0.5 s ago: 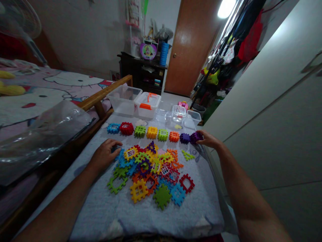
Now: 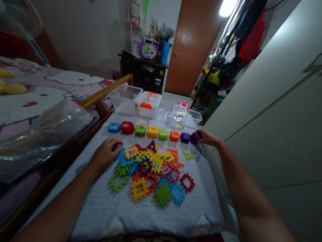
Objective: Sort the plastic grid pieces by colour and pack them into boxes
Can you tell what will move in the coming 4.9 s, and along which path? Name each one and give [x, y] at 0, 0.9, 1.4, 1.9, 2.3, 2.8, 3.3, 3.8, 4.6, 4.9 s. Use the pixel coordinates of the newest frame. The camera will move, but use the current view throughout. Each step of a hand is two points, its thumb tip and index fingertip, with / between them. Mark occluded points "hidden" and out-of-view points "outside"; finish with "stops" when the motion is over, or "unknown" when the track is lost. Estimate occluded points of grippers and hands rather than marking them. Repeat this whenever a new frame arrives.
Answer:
dark violet open-centre grid piece: [145, 165] [145, 165] [147, 164] [162, 151] [165, 153] [164, 153] [164, 153] hidden hidden hidden
right hand: [198, 142]/[195, 133] [149, 174]/[145, 158] [144, 172]/[144, 162] [165, 150]/[165, 150] [166, 153]/[166, 151] [150, 182]/[153, 173] [151, 177]/[151, 175] [163, 158]/[161, 157] [154, 163]/[152, 154] [153, 164]/[154, 164]

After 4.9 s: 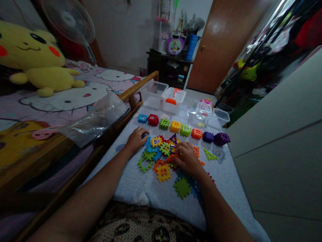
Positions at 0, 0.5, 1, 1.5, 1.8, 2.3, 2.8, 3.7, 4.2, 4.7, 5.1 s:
dark violet open-centre grid piece: hidden hidden [182, 145] [186, 146] [187, 147] [192, 143] [196, 147] [197, 148] [197, 148] [215, 135] [210, 134]
right hand: [175, 156]/[176, 156] [176, 151]/[177, 148] [178, 150]/[179, 141] [184, 150]/[185, 143] [184, 150]/[185, 143] [190, 148]/[191, 138] [196, 152]/[196, 142] [196, 153]/[197, 143] [196, 153]/[196, 145] [214, 140]/[213, 131] [210, 140]/[208, 132]

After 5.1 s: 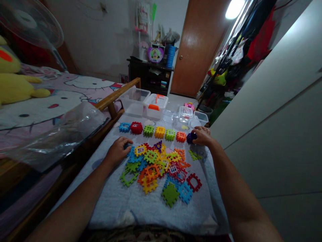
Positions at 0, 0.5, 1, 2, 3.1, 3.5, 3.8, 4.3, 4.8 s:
yellow grid piece with white window: [173, 157] [173, 157] [173, 157] [173, 157] [176, 155] [177, 154] [175, 157] [172, 154] [183, 155]
right hand: [194, 141]/[191, 133] [194, 139]/[194, 129] [184, 156]/[182, 154] [179, 162]/[171, 154] [166, 163]/[168, 162] [176, 155]/[176, 155] [173, 158]/[173, 157] [170, 157]/[174, 151] [183, 160]/[183, 152]

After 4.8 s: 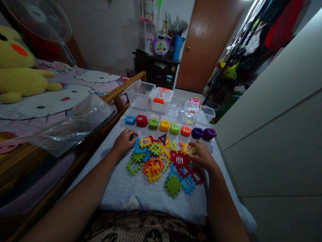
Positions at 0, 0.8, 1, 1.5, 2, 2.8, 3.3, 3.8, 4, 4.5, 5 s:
yellow grid piece with white window: [188, 149] [188, 149] [187, 150] [174, 127] [165, 123] stops
left hand: [137, 139]/[138, 137] [137, 138]/[138, 137] [137, 139]/[138, 137] [136, 138]/[138, 137] [136, 139]/[138, 137] [138, 137]/[139, 136] [145, 146]/[146, 140] [145, 145]/[146, 138] [143, 144]/[145, 135] [142, 144]/[144, 133] [143, 144]/[145, 133]
right hand: [188, 154]/[188, 146] [185, 154]/[187, 146] [186, 154]/[188, 147] [172, 132]/[173, 124] [165, 128]/[166, 120] [177, 145]/[175, 137] [168, 150]/[164, 142] [165, 154]/[160, 142] [164, 154]/[159, 144] [170, 153]/[168, 152] [170, 157]/[170, 152]

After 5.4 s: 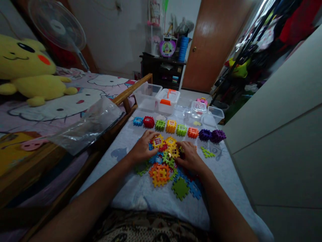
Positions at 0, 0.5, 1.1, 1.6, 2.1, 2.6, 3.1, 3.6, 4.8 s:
yellow grid piece with white window: [157, 141] [174, 149] [175, 150] [170, 126] [172, 121] stops
left hand: [157, 148]/[161, 136] [172, 156]/[178, 145] [172, 158]/[178, 147] [168, 133]/[173, 122] [170, 126]/[176, 117] [170, 126]/[176, 118] [159, 143]/[158, 141] [153, 140]/[155, 136] [155, 145]/[156, 137]
right hand: [177, 158]/[175, 146] [189, 149]/[185, 140] [189, 148]/[186, 140] [190, 147]/[188, 139] [190, 147]/[188, 141] [190, 147]/[187, 141] [188, 148]/[186, 143] stops

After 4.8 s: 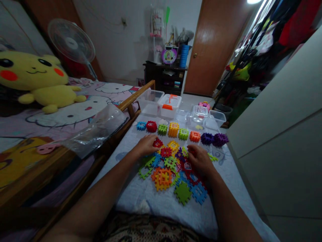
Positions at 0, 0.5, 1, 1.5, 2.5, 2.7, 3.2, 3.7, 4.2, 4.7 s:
red square grid piece: [166, 152] [166, 152] [166, 152] [166, 152] [168, 150] [169, 150] [170, 149] [150, 122] [153, 122] [153, 123]
dark red grid piece: [157, 143] [160, 141] [157, 143] [159, 142] [167, 148] [167, 148] [168, 148] [149, 121] [152, 121] [152, 122]
left hand: [158, 149]/[158, 141] [159, 139]/[160, 142] [154, 144]/[160, 138] [159, 148]/[162, 139] [168, 156]/[170, 145] [169, 156]/[172, 145] [170, 155]/[173, 143] [150, 127]/[152, 119] [151, 127]/[155, 120] [150, 128]/[156, 120]

